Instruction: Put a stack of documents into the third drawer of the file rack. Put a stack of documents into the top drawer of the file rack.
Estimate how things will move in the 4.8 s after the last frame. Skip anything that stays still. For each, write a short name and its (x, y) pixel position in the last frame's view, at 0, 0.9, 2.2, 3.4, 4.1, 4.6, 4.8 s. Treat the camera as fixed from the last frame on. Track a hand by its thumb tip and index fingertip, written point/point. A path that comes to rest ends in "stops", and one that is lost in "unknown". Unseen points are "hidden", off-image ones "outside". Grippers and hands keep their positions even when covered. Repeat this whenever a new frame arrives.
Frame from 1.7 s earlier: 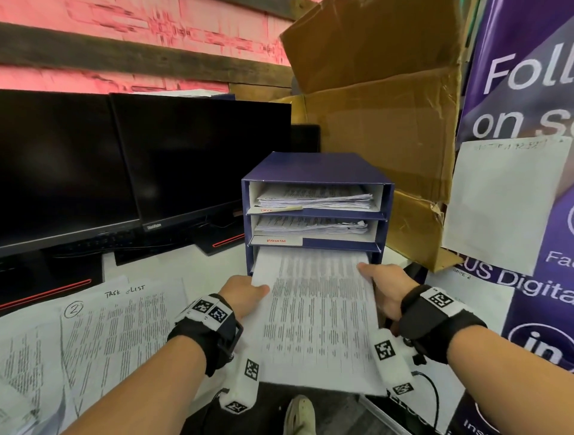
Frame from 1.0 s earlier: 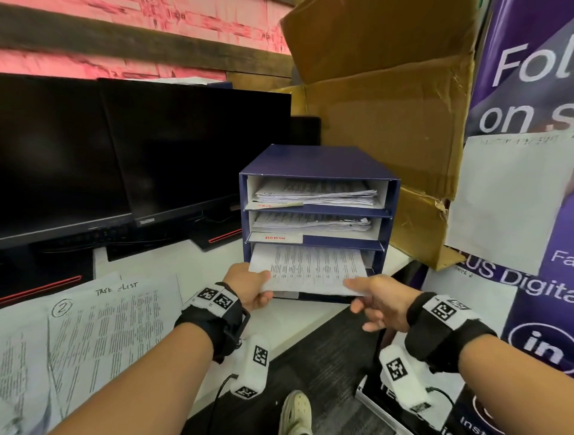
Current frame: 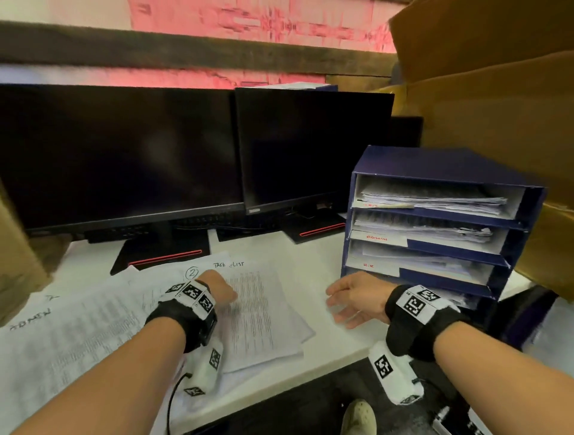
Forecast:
paper stack headed ADMIN: (67, 350) (67, 350) (174, 303) (238, 271) (239, 279) (275, 279) (280, 280)
paper stack headed TASK LIST: hidden hidden (105, 363) (175, 296) (193, 290) (204, 285) (209, 284)
left hand: (235, 291)/(229, 297) (118, 264)/(121, 260) (98, 347)/(86, 346) (174, 257)/(164, 224) (197, 238)/(202, 246) (188, 243)/(189, 232) (195, 243)/(188, 230)
right hand: (331, 301)/(326, 295) (184, 321)/(180, 310) (250, 292)/(251, 289) (305, 285)/(292, 267) (298, 271)/(293, 264) (325, 266)/(320, 256) (329, 266)/(323, 256)

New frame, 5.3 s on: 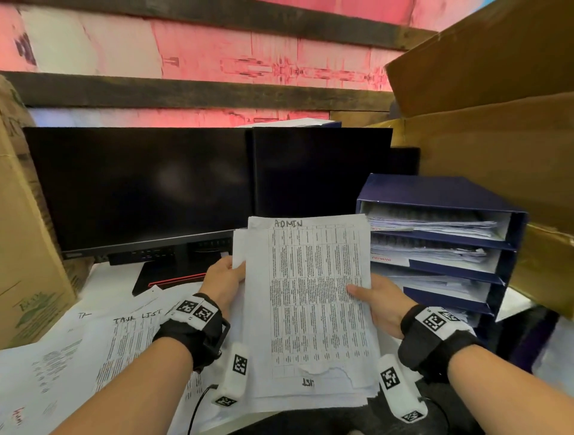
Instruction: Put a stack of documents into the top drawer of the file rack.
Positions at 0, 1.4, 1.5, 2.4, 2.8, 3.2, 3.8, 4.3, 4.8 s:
paper stack headed ADMIN: (311, 300) (414, 292) (407, 282) (417, 280) (422, 263) (419, 252) (421, 247) stops
paper stack headed TASK LIST: (242, 305) (354, 362) (358, 362) (376, 359) (377, 353) (380, 347) (373, 342) (365, 353) (368, 360)
left hand: (253, 261)/(255, 262) (331, 287)/(332, 287) (333, 289)/(335, 272) (344, 281)/(363, 273) (368, 284)/(378, 273) (364, 282)/(364, 261) (360, 285)/(364, 270) (336, 295)/(345, 291) (341, 298)/(349, 297)
right hand: (348, 290)/(340, 278) (474, 283)/(467, 283) (459, 273)/(456, 274) (461, 299)/(447, 304) (477, 269)/(464, 278) (476, 265)/(483, 253) (452, 249)/(433, 257) (431, 265)/(424, 260) (425, 336)/(430, 329)

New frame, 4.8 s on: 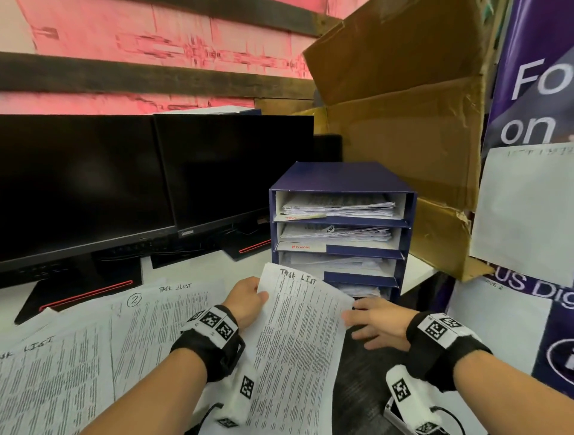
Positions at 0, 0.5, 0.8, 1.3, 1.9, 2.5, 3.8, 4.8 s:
paper stack headed TASK LIST: (289, 350) (284, 352) (308, 367) (338, 362) (336, 359) (343, 278) (342, 212) (354, 205)
left hand: (261, 292)/(270, 290) (262, 295)/(270, 290) (259, 316)/(267, 315) (288, 317)/(289, 324) (289, 321)/(287, 321) (282, 240)/(280, 250) (288, 212)/(289, 215) (180, 306)/(169, 310)
right hand: (340, 317)/(347, 308) (338, 326)/(343, 306) (352, 331)/(349, 333) (388, 305)/(381, 309) (389, 308)/(382, 307) (373, 251)/(362, 245) (383, 217)/(372, 219) (262, 264)/(254, 266)

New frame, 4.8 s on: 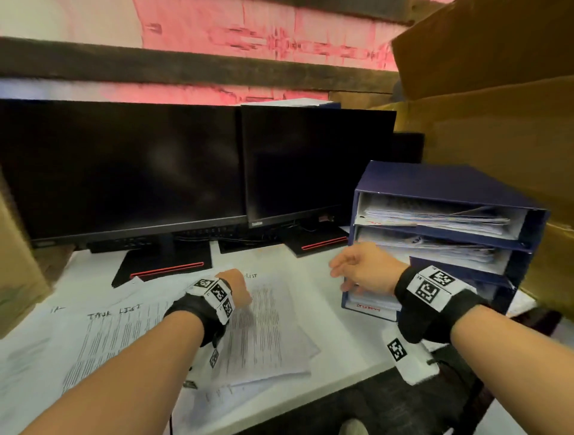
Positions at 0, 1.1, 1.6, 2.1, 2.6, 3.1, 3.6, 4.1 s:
paper stack headed TASK LIST with circled 2: (260, 327) (241, 323) (238, 299) (237, 300) (249, 242) (238, 233) (218, 274) (230, 257)
paper stack headed TASK LIST: (108, 350) (108, 350) (123, 351) (129, 361) (119, 314) (91, 300) (74, 297) hidden
left hand: (250, 296)/(239, 298) (195, 333)/(188, 319) (143, 340)/(118, 313) (123, 323)/(98, 311) (105, 243)/(100, 251) (100, 239)/(128, 230) (188, 227)/(165, 206) (202, 224)/(186, 191)
right hand: (340, 269)/(331, 270) (296, 329)/(306, 303) (301, 281)/(296, 280) (301, 284)/(296, 281) (321, 235)/(313, 229) (328, 225)/(317, 221) (293, 259)/(281, 252) (290, 246)/(292, 228)

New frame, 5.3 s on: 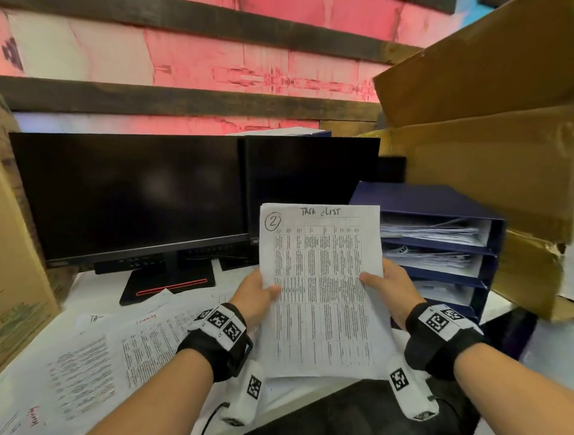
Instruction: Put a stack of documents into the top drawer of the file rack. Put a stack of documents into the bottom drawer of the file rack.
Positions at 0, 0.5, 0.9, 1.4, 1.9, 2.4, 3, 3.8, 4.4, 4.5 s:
paper stack headed TASK LIST with circled 2: (325, 291) (407, 305) (411, 260) (416, 239) (412, 227) (399, 224) (387, 222) stops
printed sheet with red Security heading: (157, 345) (157, 345) (157, 345) (157, 345) (157, 345) (157, 345) (157, 345) (157, 345) (223, 354) (228, 351)
left hand: (279, 286)/(282, 271) (361, 291)/(369, 285) (351, 259)/(359, 261) (374, 236)/(370, 236) (386, 229)/(363, 218) (363, 236)/(361, 219) (319, 253)/(327, 249) (236, 336)/(234, 326) (168, 339)/(136, 322) (177, 336)/(134, 324)
right hand: (361, 275)/(355, 262) (459, 287)/(447, 275) (467, 244)/(452, 241) (482, 234)/(474, 244) (458, 230)/(443, 228) (448, 226)/(457, 242) (401, 246)/(384, 238) (272, 341)/(265, 325) (276, 334)/(268, 324) (278, 333)/(269, 329)

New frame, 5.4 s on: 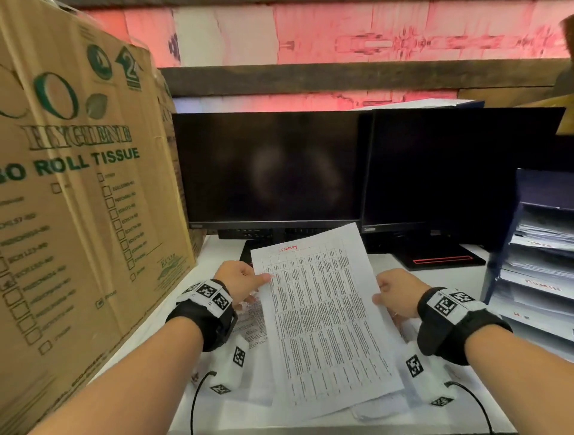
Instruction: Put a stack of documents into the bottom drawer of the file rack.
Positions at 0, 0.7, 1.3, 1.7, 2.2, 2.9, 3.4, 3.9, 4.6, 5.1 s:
printed sheet with red Security heading: (325, 318) (314, 328) (315, 326) (322, 308) (327, 274) (377, 305) (389, 292) (400, 289) (386, 306) (405, 335)
printed papers with red Security heading: (251, 327) (221, 329) (222, 326) (220, 285) (219, 285) (332, 303) (341, 291) (348, 288) (332, 312) hidden
left hand: (267, 275)/(259, 282) (211, 320)/(193, 316) (208, 317)/(211, 311) (205, 262)/(211, 264) (226, 236)/(234, 238) (295, 219)/(308, 240) (309, 258)/(314, 249) (297, 236)/(308, 232) (309, 242)/(318, 243) (334, 239)/(342, 253)
right hand: (374, 297)/(376, 300) (366, 299)/(368, 299) (368, 298)/(365, 297) (370, 281)/(364, 280) (382, 243)/(382, 247) (428, 263)/(432, 268) (445, 275)/(443, 279) (454, 278)/(451, 283) (438, 285)/(433, 286) (452, 312)/(454, 317)

